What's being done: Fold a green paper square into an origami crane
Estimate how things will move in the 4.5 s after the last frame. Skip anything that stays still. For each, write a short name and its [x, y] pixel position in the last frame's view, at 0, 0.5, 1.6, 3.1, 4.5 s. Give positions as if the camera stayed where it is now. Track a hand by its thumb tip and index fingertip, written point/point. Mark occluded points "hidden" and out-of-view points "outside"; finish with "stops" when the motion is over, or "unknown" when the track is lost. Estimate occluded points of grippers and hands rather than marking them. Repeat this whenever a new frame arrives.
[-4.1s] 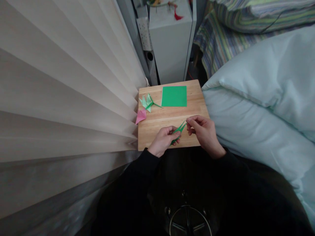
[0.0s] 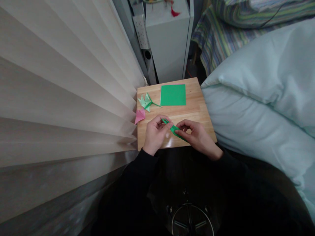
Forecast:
left hand: [175, 123]/[170, 123] [176, 130]/[177, 131] [178, 133]/[179, 132] [185, 126]/[175, 126] [177, 125]/[171, 123]
right hand: [174, 131]/[176, 131] [179, 130]/[184, 123] [180, 128]/[186, 125] [177, 127]/[181, 125] [177, 128]/[180, 129]

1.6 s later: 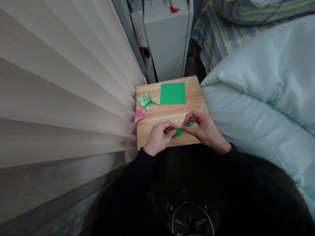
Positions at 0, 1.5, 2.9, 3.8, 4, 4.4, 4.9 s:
partly folded green paper crane: [179, 131] [180, 128] [174, 122] [178, 126] [178, 125] [180, 125] [179, 129]
left hand: [178, 132]/[179, 131] [185, 125]/[175, 125] [177, 124]/[171, 122] [177, 127]/[171, 124] [176, 126]/[170, 125] [179, 128]/[169, 125] [189, 133]/[185, 138]
right hand: [180, 127]/[186, 124] [177, 126]/[181, 124] [177, 127]/[180, 128] [179, 128]/[183, 127] [179, 128]/[184, 127] [181, 123]/[190, 121] [178, 128]/[183, 126]

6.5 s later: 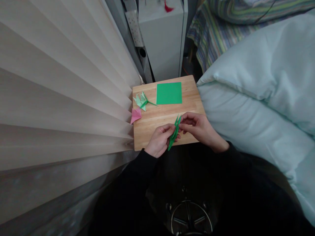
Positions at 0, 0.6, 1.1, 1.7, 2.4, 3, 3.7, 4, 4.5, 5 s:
partly folded green paper crane: [175, 132] [174, 132] [173, 130] [173, 129] [174, 133] [175, 129] [176, 133] [167, 127] [171, 127] [173, 127]
left hand: [179, 126]/[178, 130] [179, 127]/[178, 130] [180, 127]/[178, 128] [180, 127]/[178, 127] [182, 129]/[180, 129] [184, 132]/[182, 131] [183, 133]/[180, 136] [171, 121]/[171, 121] [173, 122]/[169, 112] [173, 128]/[174, 121]
right hand: [176, 127]/[180, 125] [177, 122]/[180, 125] [178, 118]/[181, 124] [174, 121]/[179, 123] [171, 126]/[177, 128] [176, 121]/[184, 127] [192, 108]/[200, 115] [174, 121]/[178, 123] [171, 124]/[173, 130] [176, 122]/[175, 120]

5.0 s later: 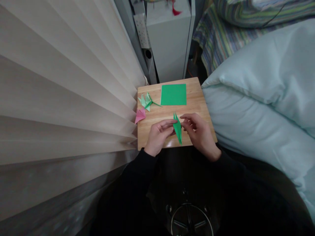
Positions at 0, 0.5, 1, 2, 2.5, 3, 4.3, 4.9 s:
left hand: [177, 129]/[178, 122] [181, 132]/[178, 126] [181, 135]/[178, 126] [183, 129]/[177, 126] [183, 130]/[176, 127] [181, 129]/[176, 127] [181, 128]/[175, 126] [173, 120]/[174, 124]
right hand: [181, 123]/[179, 121] [179, 126]/[180, 130] [176, 129]/[177, 128] [179, 129]/[180, 127] [179, 131]/[182, 127] [179, 128]/[183, 129] [178, 126]/[187, 124] [181, 123]/[183, 128]

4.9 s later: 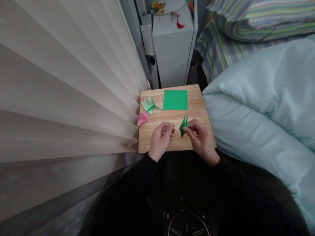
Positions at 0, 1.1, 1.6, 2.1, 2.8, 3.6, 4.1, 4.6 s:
partly folded green paper crane: [183, 127] [178, 135] [180, 134] [180, 131] [180, 133] [183, 139] [184, 140] [183, 134]
left hand: [176, 124]/[176, 128] [180, 129]/[176, 130] [181, 131]/[175, 128] [180, 129]/[176, 127] [179, 129]/[177, 126] [185, 140]/[182, 135] [184, 140]/[181, 137] [181, 133]/[177, 128]
right hand: [183, 128]/[185, 132] [180, 130]/[181, 130] [182, 130]/[180, 131] [180, 127]/[182, 128] [183, 134]/[184, 131] [183, 136]/[185, 136] [185, 145]/[185, 142] [184, 135]/[186, 130]

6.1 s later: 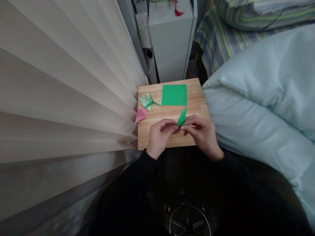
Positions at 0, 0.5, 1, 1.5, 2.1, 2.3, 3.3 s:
left hand: [181, 127]/[178, 125] [181, 124]/[175, 127] [181, 125]/[175, 127] [180, 125]/[174, 125] [176, 124]/[175, 121] [181, 130]/[174, 119] [181, 128]/[177, 122]

